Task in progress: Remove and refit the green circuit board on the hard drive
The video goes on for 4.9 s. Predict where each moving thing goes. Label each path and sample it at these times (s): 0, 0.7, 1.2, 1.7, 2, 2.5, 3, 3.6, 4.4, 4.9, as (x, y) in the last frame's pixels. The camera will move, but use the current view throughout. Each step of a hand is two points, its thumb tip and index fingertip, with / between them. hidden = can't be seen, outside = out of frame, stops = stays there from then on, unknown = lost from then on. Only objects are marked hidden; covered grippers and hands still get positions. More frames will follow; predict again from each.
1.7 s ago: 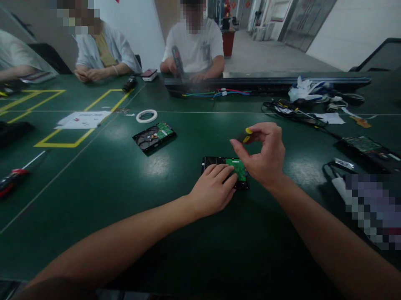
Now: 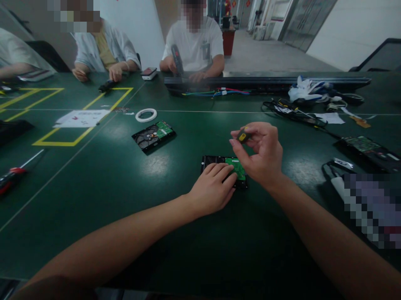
right hand: (236, 145)/(246, 130) (237, 144)/(237, 126) (238, 143)/(241, 123) (235, 143)/(241, 124) (234, 143)/(239, 123) stops

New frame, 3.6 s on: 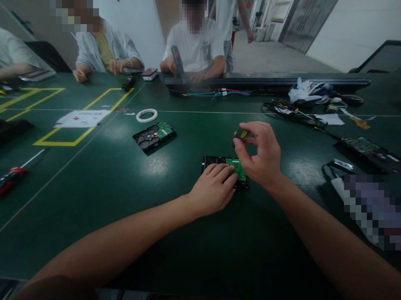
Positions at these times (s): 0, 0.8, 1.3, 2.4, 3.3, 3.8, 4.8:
right hand: (240, 143)/(240, 125) (241, 143)/(240, 123) (242, 141)/(239, 124) (244, 140)/(246, 123) (236, 144)/(247, 128) (239, 140)/(240, 127) (243, 137)/(237, 137)

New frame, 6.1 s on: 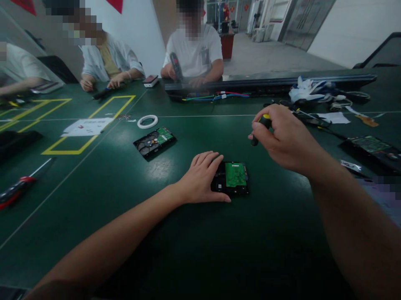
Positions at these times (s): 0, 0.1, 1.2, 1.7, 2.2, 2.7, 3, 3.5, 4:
black and yellow screwdriver: (259, 133) (257, 142) (252, 164) (295, 146) (291, 150) (288, 154) (273, 160) (262, 168) (258, 167)
black hard drive with silver lid: (226, 178) (226, 178) (228, 177) (224, 169) (218, 172) (205, 158) (217, 158) (226, 164) (226, 164)
green circuit board: (236, 174) (236, 174) (238, 175) (267, 141) (264, 142) (262, 143) (249, 150) (240, 161) (236, 161)
left hand: (231, 203)/(227, 159) (230, 203)/(226, 157) (227, 195)/(223, 157) (228, 148)/(236, 169) (220, 149)/(231, 172) (206, 168)/(196, 145) (219, 172)/(213, 145) (217, 166)/(218, 161) (221, 185)/(219, 185)
right hand: (254, 126)/(252, 125) (254, 131)/(250, 131) (237, 169)/(244, 163) (266, 132)/(275, 138) unknown

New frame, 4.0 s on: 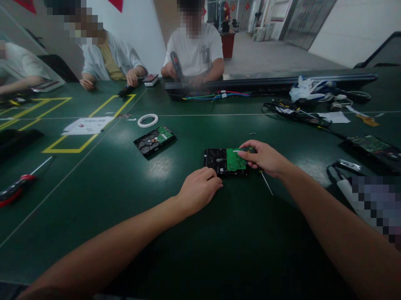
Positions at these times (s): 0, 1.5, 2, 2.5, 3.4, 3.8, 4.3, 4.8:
black and yellow screwdriver: (258, 166) (258, 163) (259, 163) (253, 166) (254, 159) (256, 158) (261, 156) (260, 155)
black hard drive with silver lid: (226, 163) (226, 163) (226, 164) (227, 173) (233, 178) stops
green circuit board: (236, 159) (236, 160) (236, 162) (238, 177) stops
left hand: (221, 183)/(219, 183) (219, 182)/(226, 181) (223, 184)/(227, 181) (225, 183)/(228, 182) (236, 155)/(233, 154) (236, 156)/(237, 155) (238, 155)/(241, 158) (241, 155)/(239, 158)
right hand: (237, 154)/(240, 150) (233, 154)/(238, 151) (233, 160)/(240, 154) (233, 173)/(250, 171) (234, 161)/(235, 157) (237, 159)/(237, 158) (240, 156)/(240, 154) (239, 158)/(242, 156)

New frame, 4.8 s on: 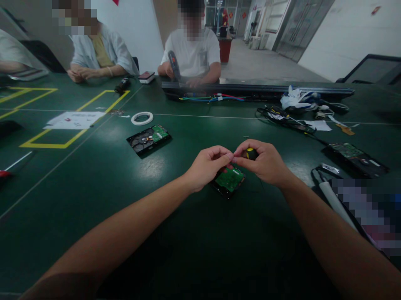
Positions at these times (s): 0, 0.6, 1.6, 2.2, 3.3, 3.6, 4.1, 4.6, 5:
black and yellow screwdriver: (253, 157) (253, 157) (253, 156) (247, 161) (244, 164) (243, 164) (239, 168) stops
left hand: (235, 156)/(233, 159) (232, 152)/(231, 158) (233, 158)/(234, 158) (239, 198)/(239, 179) stops
right hand: (233, 159)/(236, 157) (232, 157)/(233, 155) (235, 153)/(235, 154) (234, 160)/(235, 162) (233, 162)/(232, 164) (232, 163)/(231, 165) (231, 164)/(231, 166) (233, 167)/(231, 167) (235, 170)/(231, 170)

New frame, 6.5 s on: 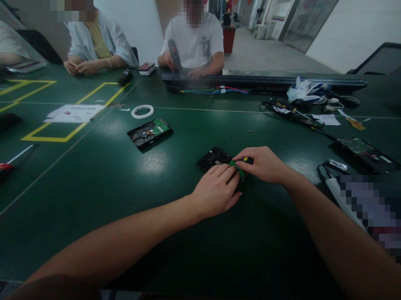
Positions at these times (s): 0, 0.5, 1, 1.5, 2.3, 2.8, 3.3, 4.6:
black and yellow screwdriver: (249, 161) (248, 159) (256, 160) (265, 153) (264, 144) (260, 146) (262, 140) (258, 144)
green circuit board: (236, 171) (236, 171) (237, 173) (236, 174) (228, 178) (229, 177) (230, 172) (230, 172)
left hand: (241, 192)/(240, 174) (241, 192)/(241, 174) (244, 188)/(238, 163) (237, 164)/(223, 148) (237, 173)/(238, 150) (233, 174)/(230, 151) (233, 172)/(232, 150) (233, 168)/(233, 151)
right hand: (238, 162)/(233, 161) (238, 161)/(234, 159) (250, 151)/(251, 140) (262, 147)/(271, 135) (260, 146)/(282, 121) (255, 152)/(278, 124) (252, 147)/(277, 115) (253, 152)/(276, 124)

